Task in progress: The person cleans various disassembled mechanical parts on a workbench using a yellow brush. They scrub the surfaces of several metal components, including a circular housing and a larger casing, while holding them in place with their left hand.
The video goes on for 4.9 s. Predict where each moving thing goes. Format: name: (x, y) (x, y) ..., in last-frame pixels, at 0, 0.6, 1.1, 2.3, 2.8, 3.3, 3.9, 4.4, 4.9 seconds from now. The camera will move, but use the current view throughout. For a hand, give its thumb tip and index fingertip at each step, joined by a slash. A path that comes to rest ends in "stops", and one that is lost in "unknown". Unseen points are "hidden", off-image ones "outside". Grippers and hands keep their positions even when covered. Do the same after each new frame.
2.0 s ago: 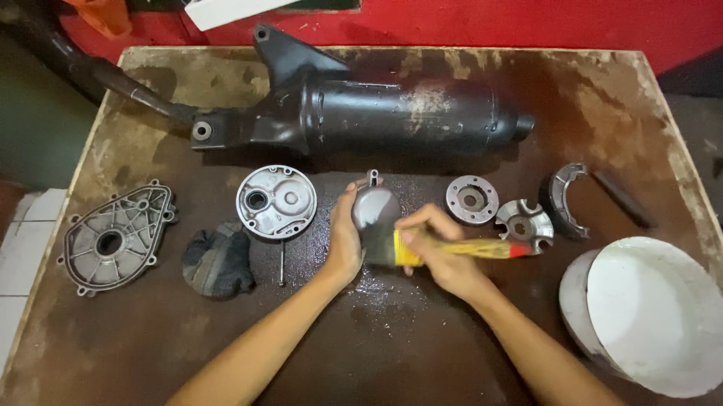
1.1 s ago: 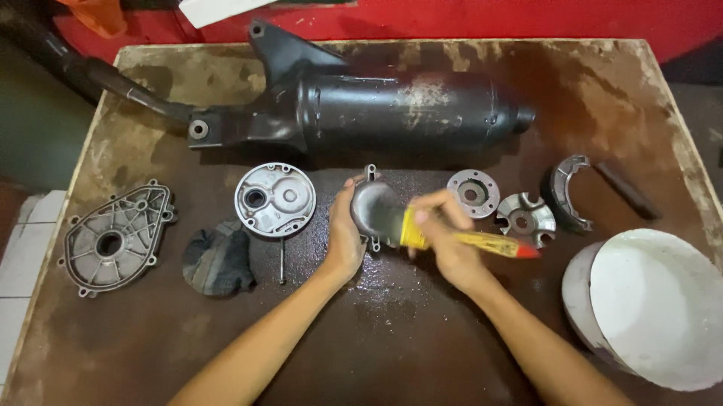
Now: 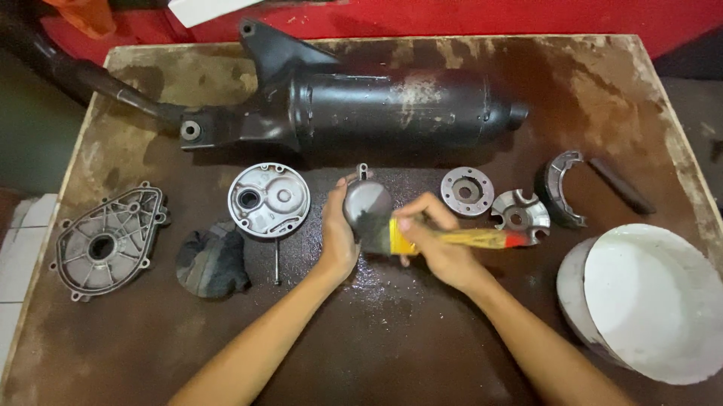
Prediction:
yellow paintbrush with red tip: (441, 237) (451, 226) (444, 232) (457, 220) (457, 220) (442, 233) (448, 230) (440, 236) (445, 237)
right hand: (401, 222)/(402, 223) (418, 204)/(417, 202) (405, 217)/(402, 220) (427, 197)/(422, 194) (427, 197)/(421, 198) (402, 225)/(398, 226) (416, 206)/(412, 208) (401, 225)/(398, 222) (406, 222)/(403, 220)

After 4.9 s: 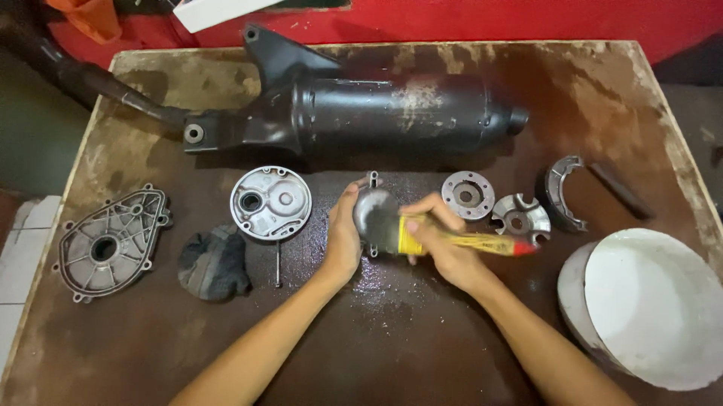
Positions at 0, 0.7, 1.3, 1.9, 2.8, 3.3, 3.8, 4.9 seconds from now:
yellow paintbrush with red tip: (447, 239) (444, 233) (449, 236) (445, 235) (456, 224) (452, 229) (442, 240) (449, 239)
right hand: (408, 224)/(405, 222) (404, 224)/(406, 221) (413, 215)/(412, 212) (407, 224)/(400, 219) (428, 199)/(424, 191) (416, 210)/(410, 206) (400, 231)/(397, 226) (408, 224)/(409, 217)

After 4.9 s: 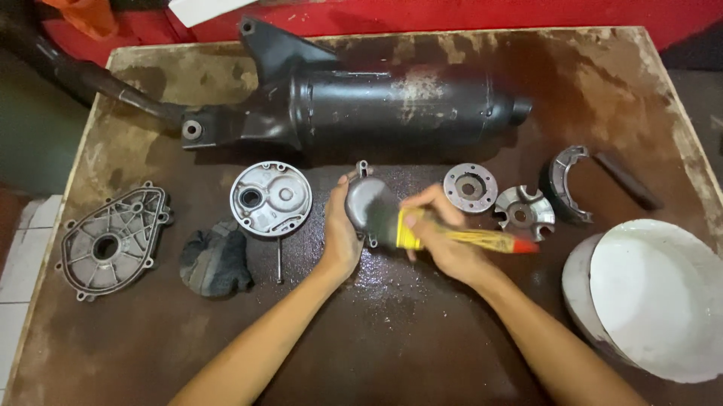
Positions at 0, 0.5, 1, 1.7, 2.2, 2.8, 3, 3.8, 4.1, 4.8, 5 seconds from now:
yellow paintbrush with red tip: (450, 235) (455, 229) (459, 222) (455, 221) (448, 230) (455, 222) (452, 233) (452, 229) (451, 227) (464, 212) (452, 227)
right hand: (407, 220)/(408, 213) (416, 209)/(420, 205) (424, 197)/(424, 197) (421, 202)/(418, 209) (407, 222)/(410, 225) (421, 204)/(420, 208) (410, 223)/(416, 226) (414, 222)/(419, 225) (415, 215)/(422, 218) (433, 188)/(431, 186) (410, 214)/(412, 216)

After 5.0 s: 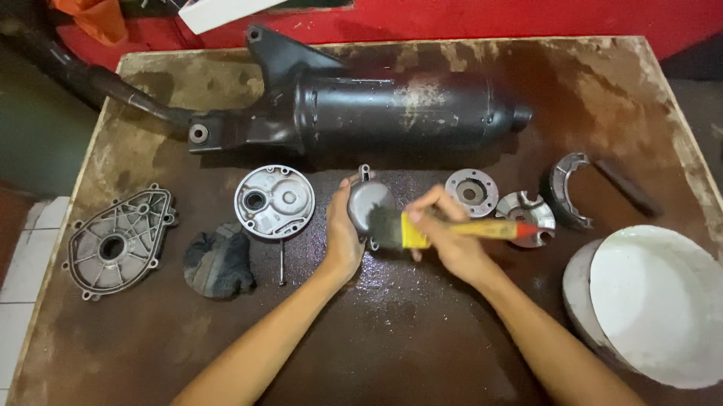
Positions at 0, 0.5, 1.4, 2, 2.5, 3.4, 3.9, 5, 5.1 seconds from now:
right hand: (411, 216)/(413, 218) (408, 221)/(411, 213) (419, 208)/(418, 207) (418, 205)/(420, 203) (421, 202)/(421, 198) (412, 215)/(411, 216) (406, 220)/(405, 220) (420, 200)/(414, 195) (412, 210)/(410, 206)

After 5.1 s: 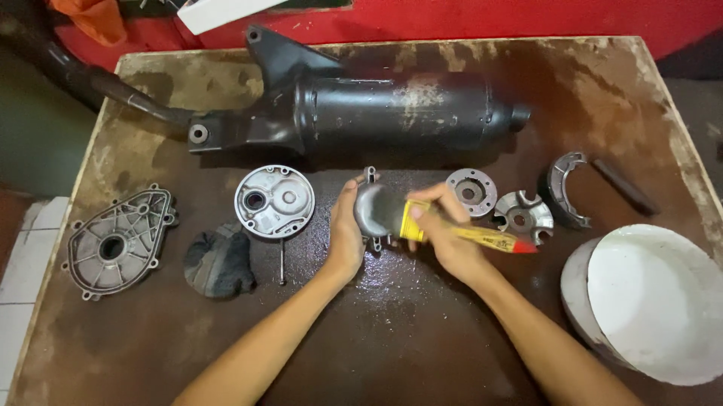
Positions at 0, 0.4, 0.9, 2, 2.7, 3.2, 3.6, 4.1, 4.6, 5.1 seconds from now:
yellow paintbrush with red tip: (451, 230) (455, 230) (719, 297) (458, 201) (446, 225) (455, 217) (460, 223) (461, 218) (455, 212) (443, 211)
small round metal cap with two bolt ears: (376, 209) (374, 208) (375, 188) (372, 203) (382, 199) (371, 193) (365, 195) (366, 194) (365, 194) (378, 199)
left hand: (347, 183)/(372, 176) (346, 184)/(370, 176) (338, 173)/(378, 166) (357, 180)/(372, 177) (348, 176)/(374, 162) (338, 172)/(353, 147) (344, 173)/(341, 143) (338, 170)/(363, 167) (342, 175)/(358, 170) (357, 178)/(369, 173)
right hand: (413, 209)/(411, 205) (413, 213)/(409, 213) (623, 271)/(623, 273) (407, 181)/(412, 174) (400, 200)/(403, 193) (415, 200)/(417, 199) (420, 196)/(424, 195) (417, 200)/(418, 198) (413, 195)/(415, 195) (401, 198)/(405, 190)

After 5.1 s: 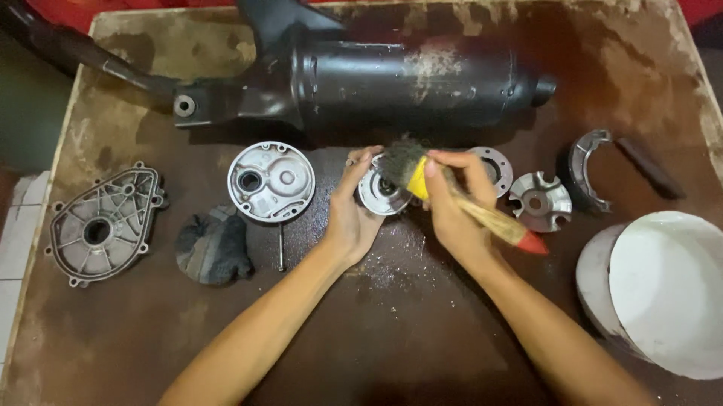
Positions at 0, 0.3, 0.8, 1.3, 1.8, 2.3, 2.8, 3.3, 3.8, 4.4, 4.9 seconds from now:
yellow paintbrush with red tip: (458, 200) (452, 202) (455, 201) (465, 212) (464, 238) (451, 227) (460, 229) (472, 205) (465, 200) (443, 227) (449, 220)
left hand: (363, 163)/(376, 156) (365, 163)/(381, 158) (361, 158)/(381, 155) (356, 160)/(381, 159) (339, 156)/(366, 152) (350, 153)/(374, 150) (343, 156)/(367, 153) (335, 158)/(359, 150) (355, 159)/(378, 154) stops
right hand: (412, 185)/(416, 175) (413, 185)/(417, 176) (418, 183)/(422, 174) (428, 194)/(429, 193) (426, 194)/(428, 193) (430, 185)/(433, 183) (426, 187)/(430, 185) (424, 181)/(428, 176) (418, 176)/(420, 172) (417, 189)/(421, 176) (425, 187)/(430, 175)

